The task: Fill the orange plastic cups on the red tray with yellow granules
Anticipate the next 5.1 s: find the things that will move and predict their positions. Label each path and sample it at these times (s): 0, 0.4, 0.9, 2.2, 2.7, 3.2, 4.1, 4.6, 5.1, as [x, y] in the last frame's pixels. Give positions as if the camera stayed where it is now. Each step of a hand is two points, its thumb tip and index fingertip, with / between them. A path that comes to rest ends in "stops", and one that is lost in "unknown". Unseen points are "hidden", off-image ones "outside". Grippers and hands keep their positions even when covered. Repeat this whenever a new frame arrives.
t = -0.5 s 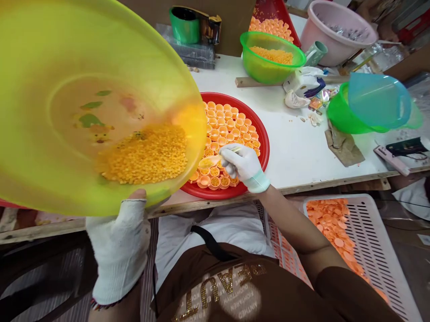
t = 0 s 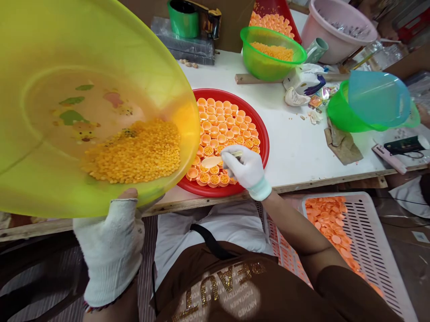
large yellow-green plastic basin of granules: [79, 100] [89, 104] [40, 109] [38, 105] [51, 100] [59, 102] [45, 101] [43, 101] [35, 104]
small clear plastic spoon: [214, 161] [193, 157] [199, 161] [202, 151] [196, 145] [183, 153] [182, 148] [182, 150] [186, 147]
left hand: [141, 187]/[130, 182] [153, 191]/[142, 181] [120, 191]/[107, 184] [127, 190]/[112, 184] [134, 190]/[121, 183] [139, 190]/[125, 182] [136, 190]/[125, 182] [138, 190]/[124, 182] [130, 190]/[113, 181]
right hand: [223, 154]/[220, 158] [197, 151]/[195, 154] [205, 153]/[205, 157] [210, 142]/[210, 146] [203, 143]/[200, 146] [190, 143]/[191, 146] [186, 144]/[185, 149] [188, 141]/[189, 144] [195, 136]/[195, 141]

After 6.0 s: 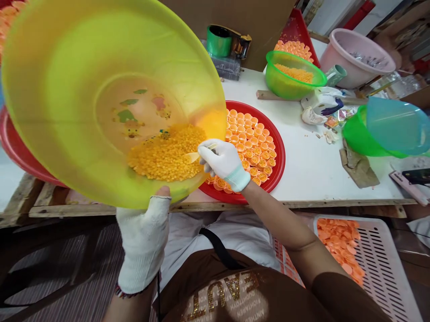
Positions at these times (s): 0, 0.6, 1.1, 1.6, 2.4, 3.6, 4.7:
large yellow-green plastic basin of granules: [114, 101] [93, 100] [107, 98] [118, 101] [110, 102] [103, 99] [110, 92]
small clear plastic spoon: [196, 157] [222, 148] [213, 149] [210, 152] [225, 144] [227, 141] [232, 140]
left hand: [169, 186]/[154, 177] [152, 182]/[128, 167] [163, 184]/[149, 175] [168, 186]/[155, 176] [158, 184]/[142, 171] [153, 180]/[132, 163] [158, 178]/[135, 160]
right hand: [200, 149]/[198, 153] [229, 142]/[227, 146] [220, 145]/[216, 149] [220, 142]/[220, 146] [234, 139]/[231, 143] [234, 136]/[231, 140] [240, 134]/[237, 141]

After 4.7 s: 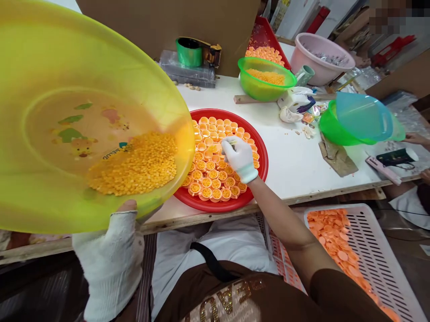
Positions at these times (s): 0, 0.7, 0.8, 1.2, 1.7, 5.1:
large yellow-green plastic basin of granules: [77, 116] [131, 121] [123, 120] [93, 116] [120, 110] [148, 103]
small clear plastic spoon: [216, 148] [196, 157] [198, 155] [226, 151] [209, 153] [247, 138]
left hand: [141, 198]/[114, 182] [168, 193]/[157, 188] [167, 193]/[154, 186] [146, 192]/[128, 178] [168, 191]/[157, 184] [182, 177]/[165, 161]
right hand: [224, 142]/[222, 148] [199, 148]/[200, 152] [204, 145]/[204, 149] [232, 145]/[231, 148] [214, 147]/[212, 150] [254, 133]/[251, 135]

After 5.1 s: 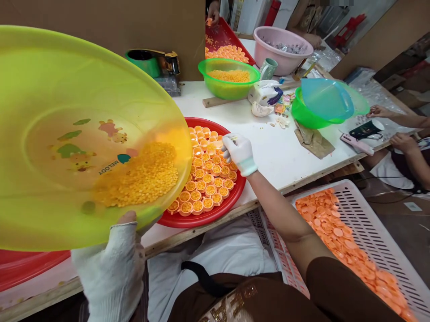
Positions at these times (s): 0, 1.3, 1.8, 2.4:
large yellow-green plastic basin of granules: [75, 139] [14, 165] [20, 154] [49, 146]
small clear plastic spoon: [217, 145] [195, 146] [197, 146] [178, 158]
left hand: [140, 208]/[119, 194] [99, 226]/[74, 213] [111, 219]/[84, 206] [128, 213]/[109, 201]
right hand: [222, 138]/[221, 141] [201, 140]/[201, 145] [203, 139]/[205, 144] [185, 146]/[185, 152]

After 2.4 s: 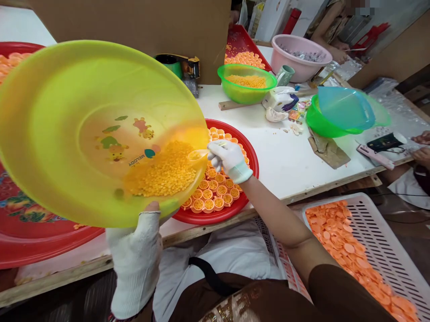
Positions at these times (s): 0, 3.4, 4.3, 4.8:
large yellow-green plastic basin of granules: [104, 134] hidden outside [81, 153]
small clear plastic spoon: [200, 155] [187, 154] [183, 158] [165, 174]
right hand: [208, 144]/[208, 149] [193, 147]/[192, 152] [186, 150]/[188, 156] [170, 165]/[169, 170]

